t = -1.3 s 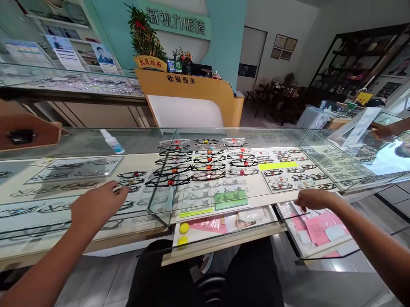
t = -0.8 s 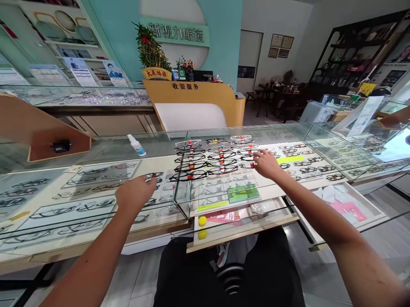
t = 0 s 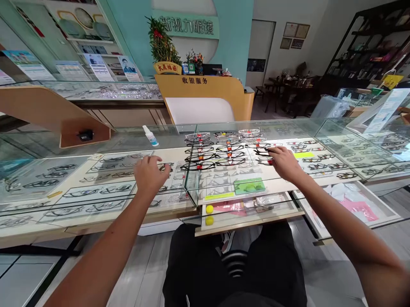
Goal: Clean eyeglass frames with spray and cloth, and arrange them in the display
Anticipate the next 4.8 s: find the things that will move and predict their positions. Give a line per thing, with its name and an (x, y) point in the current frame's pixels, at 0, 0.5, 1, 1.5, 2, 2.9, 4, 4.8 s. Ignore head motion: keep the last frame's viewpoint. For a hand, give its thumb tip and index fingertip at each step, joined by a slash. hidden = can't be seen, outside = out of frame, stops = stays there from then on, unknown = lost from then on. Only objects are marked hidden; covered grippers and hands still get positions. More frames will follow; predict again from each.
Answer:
thin-rimmed eyeglasses with red tag: (265, 162) (275, 193) (257, 202) (247, 182) (244, 182) (247, 185) stops
black eyeglasses with red tag: (265, 153) (268, 183) (254, 197) (245, 176) stops
left hand: (167, 163)/(163, 161) (227, 224)/(226, 214) (187, 189)/(189, 188) (161, 180)/(157, 181) (176, 154)/(171, 150) stops
right hand: (273, 158)/(266, 155) (282, 190)/(271, 189) (264, 202)/(266, 204) (251, 179)/(251, 179) (244, 179)/(243, 174) (250, 183)/(249, 181) (247, 178)/(245, 176) (235, 222)/(248, 219)

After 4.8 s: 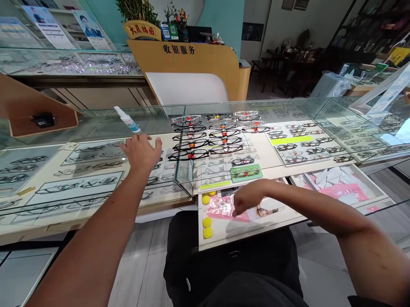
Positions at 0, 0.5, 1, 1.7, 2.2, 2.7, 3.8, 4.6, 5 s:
thin-rimmed eyeglasses with red tag: (247, 173) (247, 173) (247, 173) (247, 173) (247, 173) (247, 173) (247, 173) (273, 166) (275, 168)
dark-rimmed eyeglasses with red tag: (256, 130) (253, 129) (253, 130) (253, 181) (238, 153) (236, 153) (240, 151) stops
right hand: (232, 216)/(246, 212) (256, 133)/(255, 134) (256, 133)/(254, 133) (256, 196)/(252, 185) (237, 158)/(239, 157) (233, 156)/(238, 158) (249, 202)/(249, 200) (270, 166)/(270, 166) (275, 165)/(274, 168)

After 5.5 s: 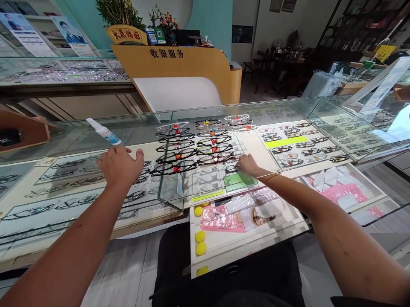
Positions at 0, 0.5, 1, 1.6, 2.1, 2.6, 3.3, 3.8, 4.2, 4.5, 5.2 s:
black eyeglasses with red tag: (234, 169) (256, 164) (263, 166) stops
dark-rimmed eyeglasses with red tag: (231, 159) (231, 159) (231, 159) (230, 154) (251, 155) (258, 156) stops
right hand: (237, 169)/(238, 168) (257, 167)/(258, 163) (266, 164)/(267, 165) (231, 161)/(231, 155) (254, 158)/(254, 152) (259, 159)/(259, 154) (251, 200)/(258, 200) (245, 128)/(244, 126) (242, 126)/(240, 126) (245, 125)/(243, 125) unknown

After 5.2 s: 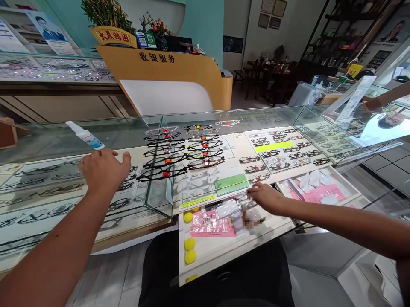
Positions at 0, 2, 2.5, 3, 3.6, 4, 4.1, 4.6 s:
clear eyeglasses with red tag: (227, 123) (227, 123) (227, 123) (224, 123) (232, 222) (236, 176) (238, 157) (239, 139)
left hand: (127, 154)/(116, 156) (128, 151)/(113, 156) (126, 151)/(113, 155) (124, 152)/(113, 156) (127, 152)/(114, 156) (126, 151)/(112, 155) (126, 150)/(112, 155) (119, 151)/(108, 157)

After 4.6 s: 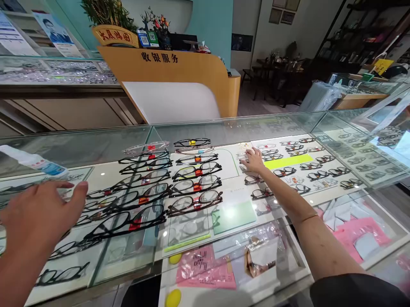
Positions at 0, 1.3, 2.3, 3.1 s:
bunch of two dark eyeglasses: (195, 194) (195, 194) (204, 193) (246, 239)
left hand: (81, 183)/(72, 188) (76, 192)/(75, 186) (203, 205)/(203, 200) (244, 251)/(243, 243)
right hand: (242, 160)/(245, 154) (262, 224)/(284, 234) (307, 174)/(313, 165) (305, 172)/(312, 162)

